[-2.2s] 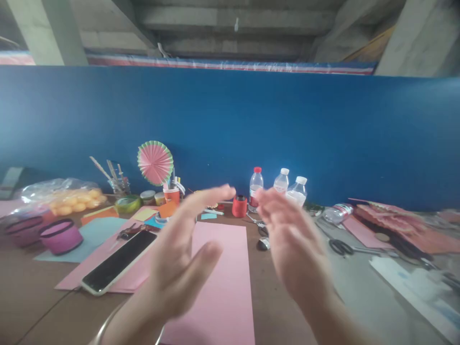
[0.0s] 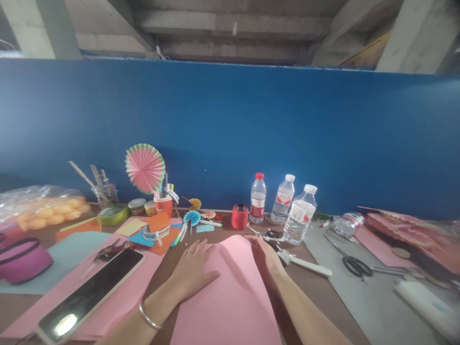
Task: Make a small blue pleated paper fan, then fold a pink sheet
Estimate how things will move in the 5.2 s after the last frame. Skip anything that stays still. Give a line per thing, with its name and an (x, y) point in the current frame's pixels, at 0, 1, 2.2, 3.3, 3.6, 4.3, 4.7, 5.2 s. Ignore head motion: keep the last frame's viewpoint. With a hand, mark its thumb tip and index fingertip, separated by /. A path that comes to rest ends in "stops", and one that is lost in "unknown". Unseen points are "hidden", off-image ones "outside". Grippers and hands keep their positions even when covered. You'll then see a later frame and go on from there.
pink paper sheet: (226, 295) (219, 304) (215, 302) (220, 305) (219, 309) (222, 302) (228, 294) (223, 299)
left hand: (216, 273)/(214, 246) (201, 252)/(209, 244) (207, 242)/(207, 238) (228, 272)/(231, 252) (230, 274)/(233, 255) (224, 269)/(233, 252) (222, 267)/(232, 243) (227, 263)/(234, 241)
right hand: (259, 236)/(247, 238) (227, 279)/(220, 264) (226, 264)/(227, 271) (242, 243)/(241, 242) (242, 242)/(243, 244) (236, 242)/(240, 248) (234, 234)/(236, 241) (236, 236)/(236, 242)

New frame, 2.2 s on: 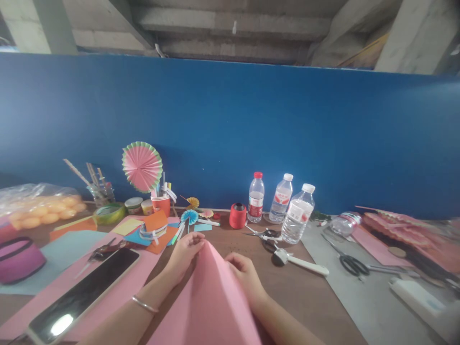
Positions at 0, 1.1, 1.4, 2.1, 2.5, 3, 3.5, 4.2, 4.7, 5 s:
pink paper sheet: (212, 302) (218, 304) (217, 308) (219, 302) (224, 289) (220, 295) (219, 294) stops
left hand: (204, 242)/(204, 238) (225, 272)/(228, 252) (226, 273)/(230, 254) (221, 269)/(230, 252) (219, 266)/(229, 242) (224, 263)/(231, 240) (222, 263)/(232, 244) (228, 258)/(229, 245) stops
right hand: (222, 264)/(223, 271) (239, 243)/(238, 242) (240, 242)/(240, 244) (234, 241)/(237, 248) (231, 233)/(233, 241) (233, 236)/(233, 241) (234, 236)/(233, 240) (233, 236)/(236, 241) (234, 237)/(236, 239) (237, 237)/(237, 239)

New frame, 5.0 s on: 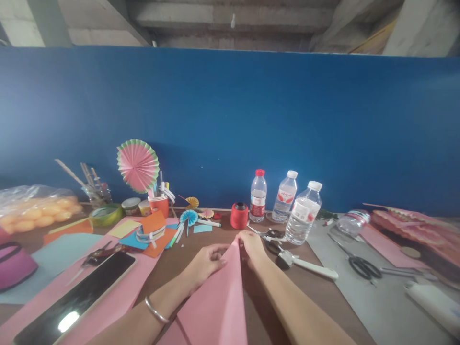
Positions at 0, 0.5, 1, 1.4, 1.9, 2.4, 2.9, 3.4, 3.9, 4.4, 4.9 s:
pink paper sheet: (217, 301) (220, 303) (229, 298) (224, 299) (227, 298) (227, 297) (228, 295) (227, 294) (223, 296) stops
left hand: (229, 262)/(231, 247) (225, 262)/(231, 246) (229, 269)/(233, 248) (226, 271)/(235, 250) (224, 267)/(232, 247) (223, 266)/(232, 246) (227, 262)/(232, 245) (223, 254)/(224, 238) (225, 262)/(228, 244) (226, 266)/(231, 247) (225, 266)/(231, 247)
right hand: (239, 239)/(239, 240) (232, 239)/(236, 246) (240, 233)/(243, 240) (243, 229)/(245, 234) (239, 231)/(244, 240) (238, 231)/(242, 240) (239, 236)/(240, 240) (235, 237)/(237, 239) (243, 230)/(244, 235) stops

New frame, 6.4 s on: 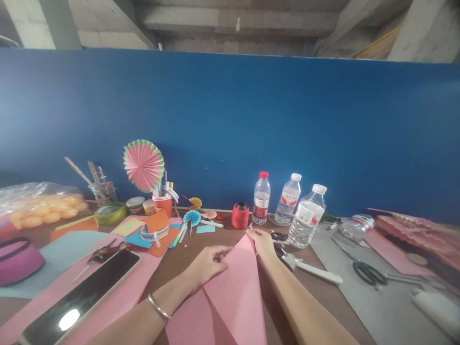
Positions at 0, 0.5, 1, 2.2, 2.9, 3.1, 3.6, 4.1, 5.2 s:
left hand: (228, 268)/(235, 247) (228, 267)/(235, 247) (226, 263)/(232, 245) (228, 264)/(232, 244) (227, 264)/(233, 245) (227, 265)/(233, 245) (227, 265)/(233, 245) (226, 263)/(232, 245) (224, 256)/(226, 239)

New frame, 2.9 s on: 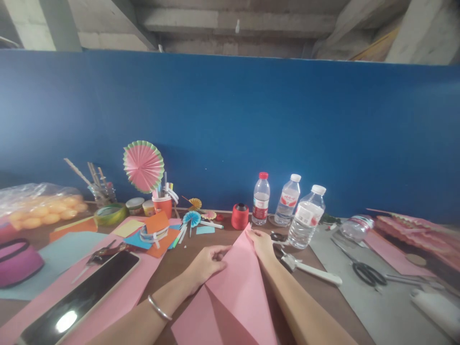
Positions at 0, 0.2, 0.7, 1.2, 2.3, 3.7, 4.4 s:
pink paper sheet: (230, 295) (230, 295) (230, 295) (229, 295) (229, 295) (224, 296) (237, 312)
left hand: (227, 265)/(232, 245) (226, 266)/(233, 246) (226, 266)/(233, 246) (226, 264)/(232, 246) (224, 256)/(226, 240) (224, 267)/(233, 248) (220, 246)/(220, 250)
right hand: (248, 230)/(248, 238) (248, 230)/(247, 237) (248, 230)/(247, 237) (248, 229)/(247, 236) (241, 234)/(245, 243) (250, 226)/(248, 227) (224, 252)/(223, 252)

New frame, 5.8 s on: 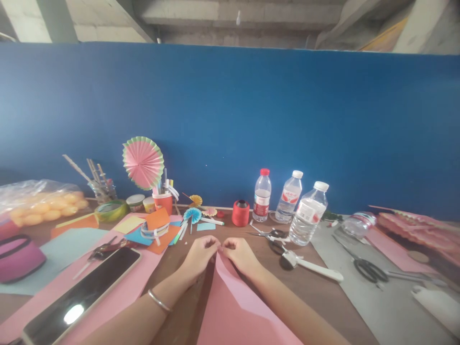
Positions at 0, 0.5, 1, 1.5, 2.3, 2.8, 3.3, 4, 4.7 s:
pink paper sheet: (236, 307) (228, 300) (223, 299) (221, 299) (231, 293) (234, 291) (233, 291) (230, 304) (225, 301)
left hand: (219, 244)/(220, 249) (224, 247)/(221, 242) (226, 255)/(229, 246) (225, 259)/(231, 246) (225, 259)/(232, 248) (223, 255)/(230, 250) (220, 249)/(222, 256) (226, 251)/(224, 244) (224, 249)/(225, 246)
right hand: (220, 248)/(222, 254) (230, 242)/(229, 247) (234, 237)/(234, 243) (241, 232)/(241, 239) (256, 224)/(256, 228) (264, 223)/(264, 226) (262, 222)/(262, 226) (230, 236)/(229, 245) (231, 240)/(233, 245)

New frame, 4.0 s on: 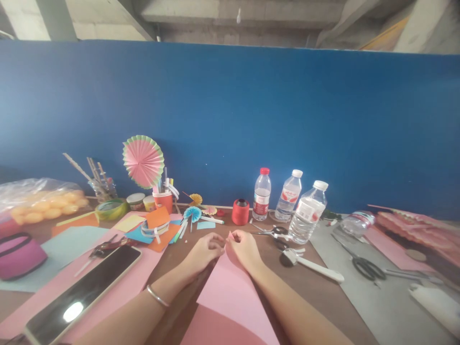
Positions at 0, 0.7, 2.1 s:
pink paper sheet: (229, 301) (224, 298) (220, 297)

